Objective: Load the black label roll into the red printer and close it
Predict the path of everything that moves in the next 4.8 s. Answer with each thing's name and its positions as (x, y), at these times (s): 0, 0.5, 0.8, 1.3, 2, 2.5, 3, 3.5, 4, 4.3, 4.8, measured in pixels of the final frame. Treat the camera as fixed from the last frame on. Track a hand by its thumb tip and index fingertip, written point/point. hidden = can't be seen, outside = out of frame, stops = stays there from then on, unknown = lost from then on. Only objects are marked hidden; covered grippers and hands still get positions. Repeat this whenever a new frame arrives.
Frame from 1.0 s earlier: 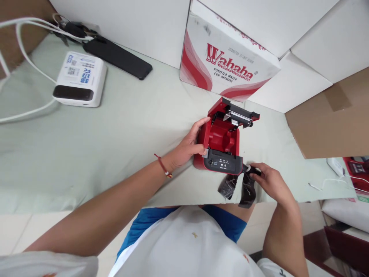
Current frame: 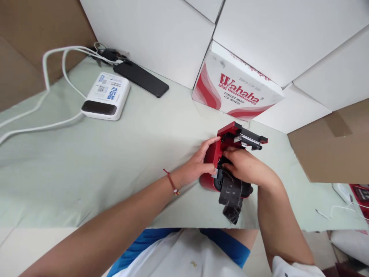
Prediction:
red label printer: (222, 156) (225, 159) (226, 163) (228, 163) (227, 159) (224, 157) (228, 163) (228, 164) (225, 160) (223, 157) (226, 162)
black label roll: (232, 213) (232, 213) (232, 213) (232, 213) (232, 213) (232, 213) (232, 213) (235, 211) (233, 179) (230, 178) (225, 175)
black label roll: (230, 178) (235, 188) (235, 188) (235, 188) (235, 188) (232, 176) (262, 200) (250, 223) stops
left hand: (215, 173)/(221, 139) (216, 173)/(219, 133) (214, 171)/(220, 132) (216, 161)/(221, 158) (217, 175)/(221, 137) (216, 171)/(222, 141) stops
right hand: (226, 164)/(224, 165) (261, 146)/(261, 130) (255, 165)/(248, 155) (244, 177)/(234, 173) (245, 191)/(238, 188) (230, 162)/(227, 157) (269, 187)/(267, 184) (248, 192)/(241, 185) (242, 168)/(235, 160) (231, 165)/(227, 165) (241, 185)/(228, 176)

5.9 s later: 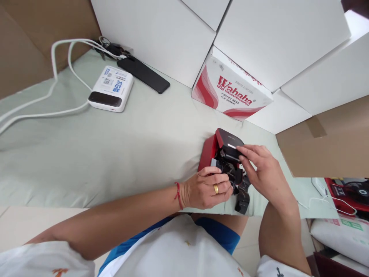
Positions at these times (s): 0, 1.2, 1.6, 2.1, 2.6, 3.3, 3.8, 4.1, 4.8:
black label roll: (231, 172) (228, 177) (228, 177) (228, 177) (227, 162) (233, 195) stops
black label roll: (243, 196) (243, 196) (243, 196) (243, 196) (243, 196) (244, 189) (262, 200) (249, 171) (228, 164)
left hand: (231, 190)/(231, 195) (218, 156)/(221, 130) (215, 164)/(215, 130) (212, 164)/(216, 132) stops
right hand: (242, 157)/(235, 147) (241, 169)/(226, 158) (235, 180)/(224, 176) (238, 159)/(228, 153) (227, 157)/(222, 151) (246, 175)/(241, 168) (264, 197)/(258, 191) (251, 169)/(244, 159) (230, 153)/(222, 150)

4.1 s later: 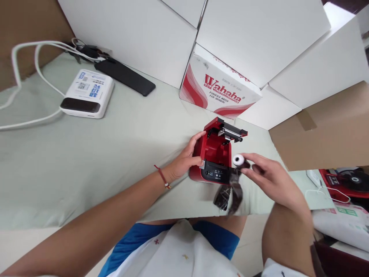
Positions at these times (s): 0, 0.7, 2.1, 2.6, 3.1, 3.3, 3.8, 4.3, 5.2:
black label roll: (222, 197) (222, 197) (222, 197) (222, 197) (222, 197) (222, 197) (222, 197) (234, 175) (220, 168)
black label roll: (239, 171) (218, 166) (220, 176) (218, 168) (219, 164) (247, 167) (240, 191) (242, 199) (242, 199)
right hand: (243, 168)/(235, 158) (220, 153)/(212, 150) (227, 176)/(220, 173) (224, 155)/(219, 153) (221, 157)/(218, 152) (249, 165)/(246, 158) (234, 173)/(231, 167) (245, 173)/(237, 164) (219, 155)/(211, 151)

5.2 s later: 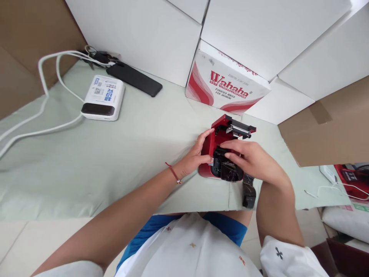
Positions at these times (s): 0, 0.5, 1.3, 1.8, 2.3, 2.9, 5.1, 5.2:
black label roll: (228, 164) (228, 163) (228, 163) (228, 163) (221, 161) (232, 190) stops
black label roll: (248, 192) (248, 192) (248, 192) (248, 192) (248, 192) (249, 185) (230, 172) (230, 172)
left hand: (212, 161)/(214, 130) (211, 154)/(212, 127) (213, 163)/(213, 143) (214, 161)/(209, 125) (208, 161)/(210, 128) (209, 160)/(212, 129) (209, 149)/(218, 142) (209, 147)/(217, 146)
right hand: (227, 151)/(219, 148) (241, 145)/(235, 136) (240, 161)/(228, 159) (240, 179)/(231, 177) (223, 153)/(219, 151) (247, 170)/(244, 167) (240, 159)/(231, 153) (239, 162)/(230, 156)

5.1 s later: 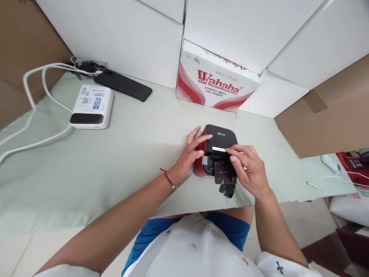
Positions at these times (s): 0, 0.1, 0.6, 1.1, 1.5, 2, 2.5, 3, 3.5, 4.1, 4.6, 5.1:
black label roll: (227, 190) (227, 190) (227, 190) (227, 190) (227, 190) (227, 190) (227, 184) (223, 162) (217, 162) (206, 159) (228, 163) (232, 166)
black label roll: (223, 172) (223, 172) (223, 172) (223, 172) (221, 163) (257, 172) (241, 192) stops
left hand: (202, 149)/(211, 140) (201, 147)/(211, 145) (205, 162)/(207, 139) (208, 160)/(203, 125) (206, 160)/(205, 129) (206, 158)/(205, 129) (205, 158)/(205, 129) (206, 158)/(206, 129) (205, 158)/(206, 129) (205, 159)/(206, 129) (201, 144)/(196, 115) (219, 144)/(225, 144)
right hand: (233, 156)/(224, 150) (232, 159)/(223, 154) (231, 160)/(223, 159) (231, 162)/(224, 164) (219, 151)/(214, 148) (263, 165)/(259, 161) (238, 168)/(233, 162) (232, 155)/(225, 148) (217, 151)/(213, 151) (217, 161)/(210, 148) (222, 191)/(222, 174) (222, 190)/(218, 173)

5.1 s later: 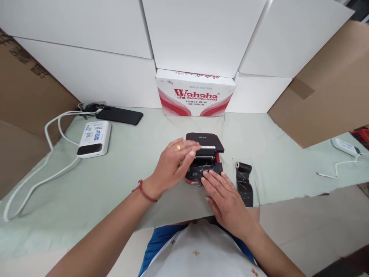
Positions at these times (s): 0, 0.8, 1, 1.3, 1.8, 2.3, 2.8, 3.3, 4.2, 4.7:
black label roll: (208, 169) (206, 169) (206, 169) (206, 169) (204, 165) (211, 160) (223, 193) stops
black label roll: (244, 181) (244, 181) (244, 181) (244, 181) (244, 181) (244, 181) (244, 181) (249, 188) (207, 170) (206, 167)
left hand: (194, 151)/(205, 149) (190, 166)/(180, 131) (189, 165)/(179, 133) (190, 167)/(184, 135) (190, 166)/(184, 134) (190, 166)/(185, 134) (190, 165)/(185, 133) (190, 165)/(186, 134) (192, 165)/(187, 133) (191, 166)/(183, 132)
right hand: (211, 195)/(199, 177) (223, 187)/(214, 177) (232, 165)/(225, 158) (213, 166)/(205, 162) (208, 154)/(206, 155) (217, 156)/(215, 150) (235, 168)/(231, 163) (248, 182)/(241, 179) (203, 158)/(203, 159) (208, 139)/(206, 127)

